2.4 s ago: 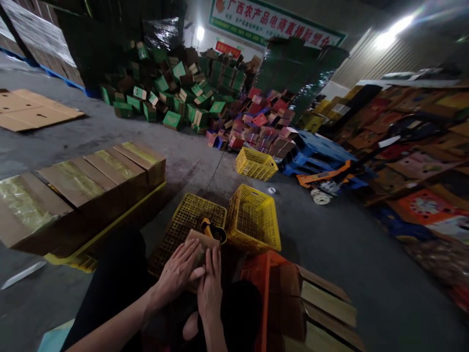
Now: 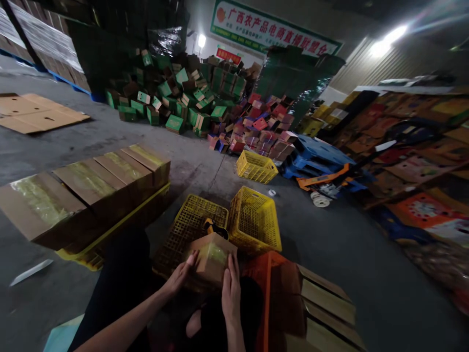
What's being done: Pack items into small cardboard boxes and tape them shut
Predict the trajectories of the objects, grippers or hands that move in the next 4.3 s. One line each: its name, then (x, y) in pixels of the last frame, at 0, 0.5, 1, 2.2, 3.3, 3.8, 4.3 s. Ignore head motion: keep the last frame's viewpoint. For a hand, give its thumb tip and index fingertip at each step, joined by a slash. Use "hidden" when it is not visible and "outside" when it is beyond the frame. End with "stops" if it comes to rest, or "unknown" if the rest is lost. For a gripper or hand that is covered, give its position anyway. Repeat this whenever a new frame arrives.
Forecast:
small taped cardboard box: (210, 260) (214, 267) (194, 265) stops
right hand: (228, 270)/(230, 254) (242, 274)/(243, 264) (219, 273)/(220, 265) (192, 276)/(204, 263) (181, 265)/(181, 252) (206, 271)/(207, 259) (211, 271)/(217, 260)

